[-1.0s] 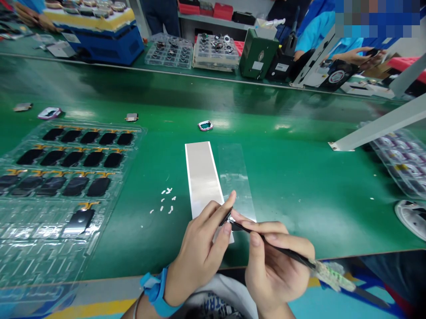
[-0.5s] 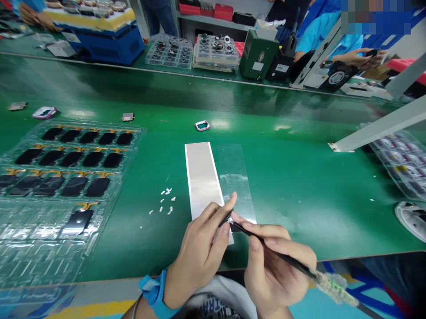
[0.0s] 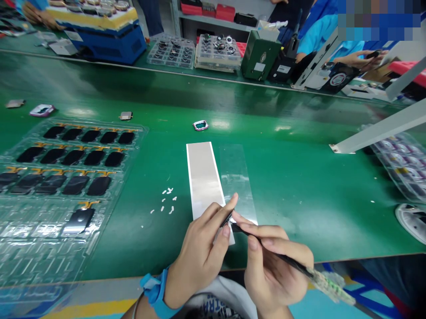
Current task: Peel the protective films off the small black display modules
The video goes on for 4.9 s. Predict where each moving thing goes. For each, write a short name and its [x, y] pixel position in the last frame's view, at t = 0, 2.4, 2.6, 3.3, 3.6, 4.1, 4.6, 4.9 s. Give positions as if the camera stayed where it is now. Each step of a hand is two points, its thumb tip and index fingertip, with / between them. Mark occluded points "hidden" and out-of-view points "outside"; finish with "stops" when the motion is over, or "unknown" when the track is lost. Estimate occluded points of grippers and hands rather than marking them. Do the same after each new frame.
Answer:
black tweezers with taped handle: [296, 265] [293, 208] [222, 223] [186, 224] [182, 181] [218, 192] [228, 198] [228, 201]
small black display module: [227, 219] [175, 118] stops
small black display module: [79, 221] [99, 220] [156, 218] [168, 215] [186, 234] [171, 221] [184, 220] [189, 217]
left hand: [229, 223]/[239, 194] [94, 207]/[117, 207] [172, 212]/[179, 215] [182, 206]/[186, 209] [197, 229]/[200, 235] [188, 208]/[185, 212] [193, 214]/[193, 215] [195, 211]/[195, 212]
right hand: [251, 238]/[265, 246] [249, 206]/[238, 206] [214, 213]/[204, 209] [194, 200]/[188, 205] [181, 184]/[188, 189] [188, 209]/[193, 214] [196, 208]/[198, 217] [199, 208]/[202, 215]

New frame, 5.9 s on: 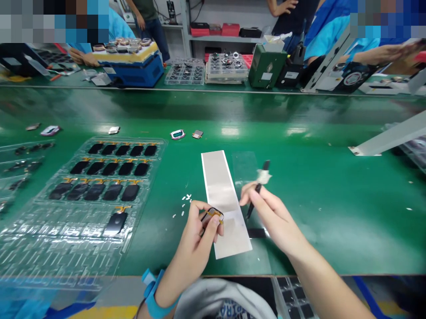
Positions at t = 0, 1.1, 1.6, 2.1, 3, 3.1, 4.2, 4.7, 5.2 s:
black tweezers with taped handle: [258, 189] [278, 217] [270, 218] [279, 219] [287, 228] [285, 228] [283, 231] [293, 232] [302, 229]
small black display module: [212, 219] [221, 222] [223, 223] [219, 224] [223, 227] [222, 227] [225, 228] [221, 231] [227, 237]
left hand: [216, 213]/[213, 218] [223, 222]/[223, 223] [225, 223]/[228, 221] [220, 223]/[220, 225] [230, 221]/[223, 219] [229, 221]/[223, 219] [222, 220]/[222, 221] [228, 222]/[219, 222] [228, 229]/[226, 229]
right hand: [248, 194]/[241, 208] [255, 220]/[252, 219] [248, 220]/[247, 221] [257, 216]/[259, 216] [262, 220]/[267, 222] [261, 221]/[267, 222] [256, 224]/[262, 226] [269, 224]/[274, 225] [279, 222]/[284, 223]

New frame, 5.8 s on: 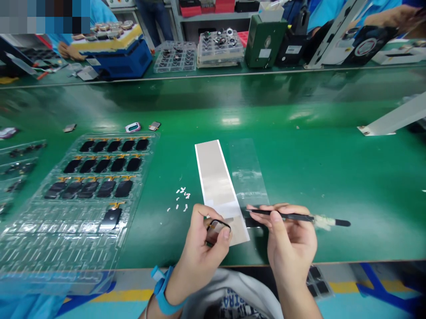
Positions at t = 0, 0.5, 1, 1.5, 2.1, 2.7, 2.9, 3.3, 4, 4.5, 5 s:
black tweezers with taped handle: [298, 217] [309, 219] [311, 222] [312, 220] [337, 227] [343, 258] [335, 257] [327, 257] [325, 258] [322, 259] [329, 259]
small black display module: [218, 231] [223, 228] [250, 228] [254, 226] [251, 228] [243, 222] [243, 220] [243, 216] [243, 215] [242, 216] [240, 220]
left hand: [225, 226]/[218, 225] [219, 221]/[223, 223] [256, 231]/[260, 230] [257, 231]/[263, 228] [258, 231]/[268, 225] [248, 220]/[260, 208] [247, 219]/[257, 195] [244, 221]/[254, 191] [243, 220]/[253, 191] [244, 222]/[252, 190] [242, 220]/[255, 194]
right hand: [272, 212]/[278, 212] [279, 213]/[285, 212] [280, 220]/[275, 218] [282, 219]/[282, 217] [304, 222]/[312, 221] [291, 237]/[310, 244] [285, 235]/[303, 242] [278, 231]/[291, 238] [275, 232]/[292, 239] [274, 233]/[286, 239] [279, 235]/[293, 242]

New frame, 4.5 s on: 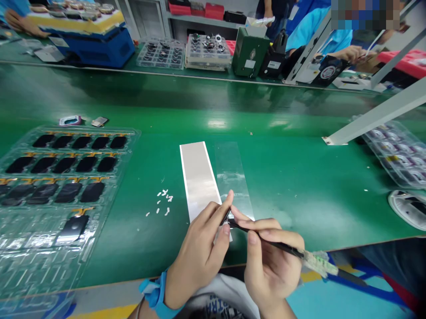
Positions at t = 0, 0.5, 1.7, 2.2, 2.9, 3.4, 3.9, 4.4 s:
black tweezers with taped handle: [294, 252] [300, 251] [298, 209] [269, 212] [220, 217] [194, 241] [190, 235] [191, 188]
small black display module: [226, 217] [224, 221] hidden [160, 117] stops
small black display module: [73, 229] [73, 229] [73, 229] [70, 227] [175, 215] [166, 219] [166, 222] [158, 219]
left hand: [227, 223]/[236, 192] [225, 221]/[238, 195] [202, 118]/[197, 113] [76, 221]/[68, 220] [183, 216]/[178, 222] [175, 211]/[179, 214] [177, 214]/[180, 219] [158, 208]/[161, 210]
right hand: [254, 232]/[265, 237] [259, 233]/[271, 239] [272, 203]/[282, 204] unknown

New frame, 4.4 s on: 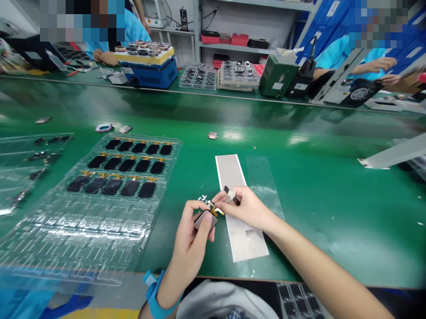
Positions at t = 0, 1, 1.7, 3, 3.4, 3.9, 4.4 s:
black tweezers with taped handle: [232, 197] [239, 209] [256, 192] [278, 220] [286, 216] [299, 236] [301, 237]
small black display module: [206, 221] [211, 222] [216, 222] [227, 248] [227, 245] [242, 225] [243, 225]
left hand: [209, 211]/[208, 213] [209, 214]/[209, 217] [218, 222]/[218, 223] [232, 258]/[242, 263] [236, 257]/[247, 259] [237, 215]/[237, 218] [237, 216]/[239, 221]
right hand: [213, 204]/[213, 207] [216, 214]/[216, 221] [241, 195]/[233, 210] [258, 218]/[261, 220] [276, 210]/[277, 214] [274, 225]/[287, 231] [275, 226]/[288, 232]

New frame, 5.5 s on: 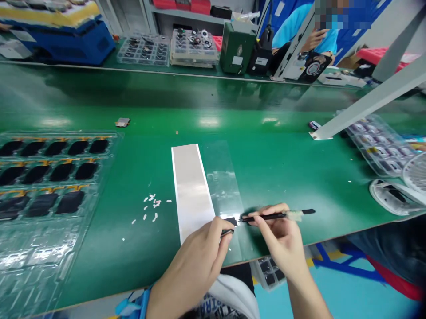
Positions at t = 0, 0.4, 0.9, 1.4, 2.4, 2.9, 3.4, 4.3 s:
black tweezers with taped handle: [276, 215] [275, 214] [279, 214] [308, 225] [291, 256] [292, 258] [289, 257] [326, 241]
small black display module: [226, 233] [228, 228] [225, 226] [224, 225] [219, 217] [220, 217] [219, 217] [207, 202]
left hand: [226, 236]/[233, 235] [231, 232]/[235, 232] [229, 226]/[236, 223] [230, 223]/[235, 219] [222, 224]/[229, 193] [220, 222]/[228, 193] [221, 224]/[228, 192] [207, 201]/[214, 191]
right hand: [256, 215]/[263, 213] [253, 215]/[257, 215] [258, 212]/[264, 211] [281, 216]/[293, 220] [250, 232]/[270, 241] [249, 233]/[269, 242] [245, 233]/[262, 242] [280, 217]/[304, 226]

